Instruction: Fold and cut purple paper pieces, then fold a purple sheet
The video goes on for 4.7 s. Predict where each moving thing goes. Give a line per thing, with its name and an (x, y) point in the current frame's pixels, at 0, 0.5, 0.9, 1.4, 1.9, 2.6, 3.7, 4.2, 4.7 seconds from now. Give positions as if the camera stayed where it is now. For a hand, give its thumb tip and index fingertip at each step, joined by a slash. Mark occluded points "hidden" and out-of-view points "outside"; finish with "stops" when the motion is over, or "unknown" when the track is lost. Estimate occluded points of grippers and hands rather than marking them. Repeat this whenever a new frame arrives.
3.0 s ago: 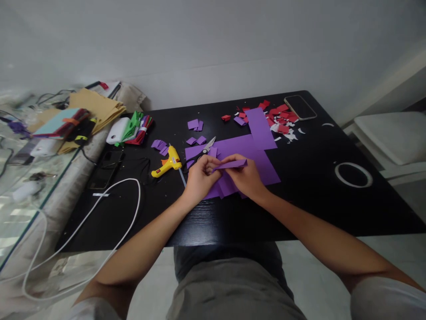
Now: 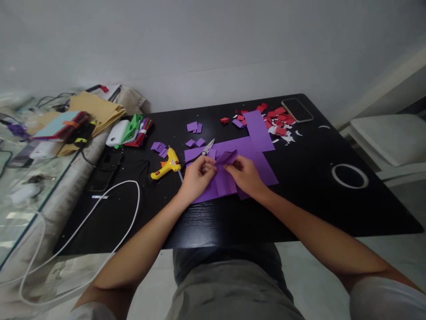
small folded purple paper: (225, 160) (221, 157) (222, 156) (223, 156) (224, 158) (218, 162) (216, 168) (218, 168) (226, 157)
left hand: (219, 169)/(216, 165) (222, 172)/(215, 168) (218, 168)/(217, 166) (217, 168)/(217, 166) (215, 166)/(218, 164) (214, 167)/(210, 174) (215, 171)/(214, 175) (214, 173)/(214, 175) (214, 169)/(214, 167)
right hand: (223, 165)/(223, 165) (221, 163)/(223, 162) (223, 162)/(225, 164) (222, 160)/(226, 164) (218, 166)/(224, 164) (218, 167)/(220, 165) (222, 172)/(214, 166) (219, 168)/(215, 168) (218, 168)/(218, 166)

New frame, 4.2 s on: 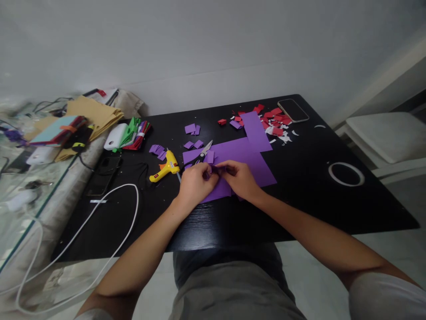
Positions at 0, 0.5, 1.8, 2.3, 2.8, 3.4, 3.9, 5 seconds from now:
small folded purple paper: (217, 170) (224, 158) (225, 158) (226, 159) (225, 156) (222, 164) (218, 167) (222, 154)
left hand: (213, 175)/(213, 176) (213, 171)/(212, 169) (215, 174)/(213, 168) (214, 173)/(213, 168) (216, 171)/(213, 168) (217, 172)/(215, 174) (214, 173)/(213, 174) (217, 171)/(213, 166)
right hand: (218, 169)/(213, 170) (216, 170)/(217, 167) (217, 172)/(216, 167) (219, 170)/(218, 168) (219, 167)/(218, 165) (216, 169)/(219, 167) (216, 167)/(217, 168) (221, 167)/(221, 165)

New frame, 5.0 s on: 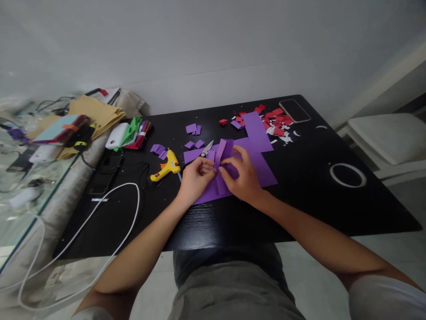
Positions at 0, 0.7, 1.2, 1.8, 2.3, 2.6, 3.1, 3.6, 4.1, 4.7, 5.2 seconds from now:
small folded purple paper: (223, 154) (225, 154) (222, 155) (224, 155) (213, 160) (221, 160) (221, 163) (224, 160) (218, 162) stops
right hand: (222, 167)/(222, 165) (220, 167)/(220, 169) (221, 170)/(218, 169) (221, 169)/(217, 169) (219, 170)/(226, 154) (218, 167)/(219, 162) (216, 167)/(218, 166) (216, 168)/(218, 167) (215, 171)/(215, 168) stops

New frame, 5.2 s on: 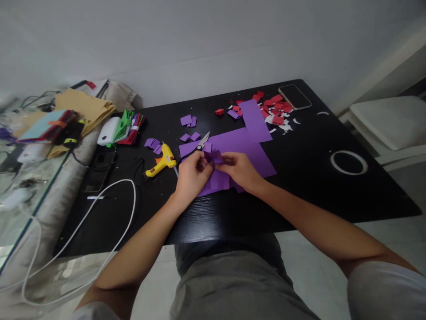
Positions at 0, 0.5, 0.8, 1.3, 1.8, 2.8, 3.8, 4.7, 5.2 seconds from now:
small folded purple paper: (214, 157) (216, 157) (217, 156) (217, 159) (217, 159) (215, 161) (215, 163) (219, 162) (219, 165)
right hand: (212, 167)/(211, 161) (212, 163)/(213, 161) (212, 162)/(212, 161) (211, 164)/(212, 162) (213, 164)/(212, 161) (214, 163)/(215, 159) (214, 159)/(216, 157) (217, 156)/(218, 154) (216, 156)/(220, 150)

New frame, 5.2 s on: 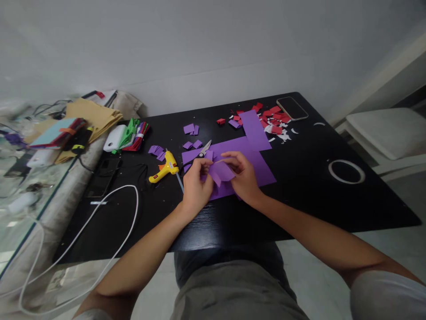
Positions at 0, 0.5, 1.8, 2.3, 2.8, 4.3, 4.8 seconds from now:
small folded purple paper: (220, 172) (210, 173) (216, 169) stops
right hand: (217, 164)/(222, 157) (216, 167)/(215, 161) (217, 165)/(217, 161) (216, 166)/(216, 162) (216, 166)/(217, 163) stops

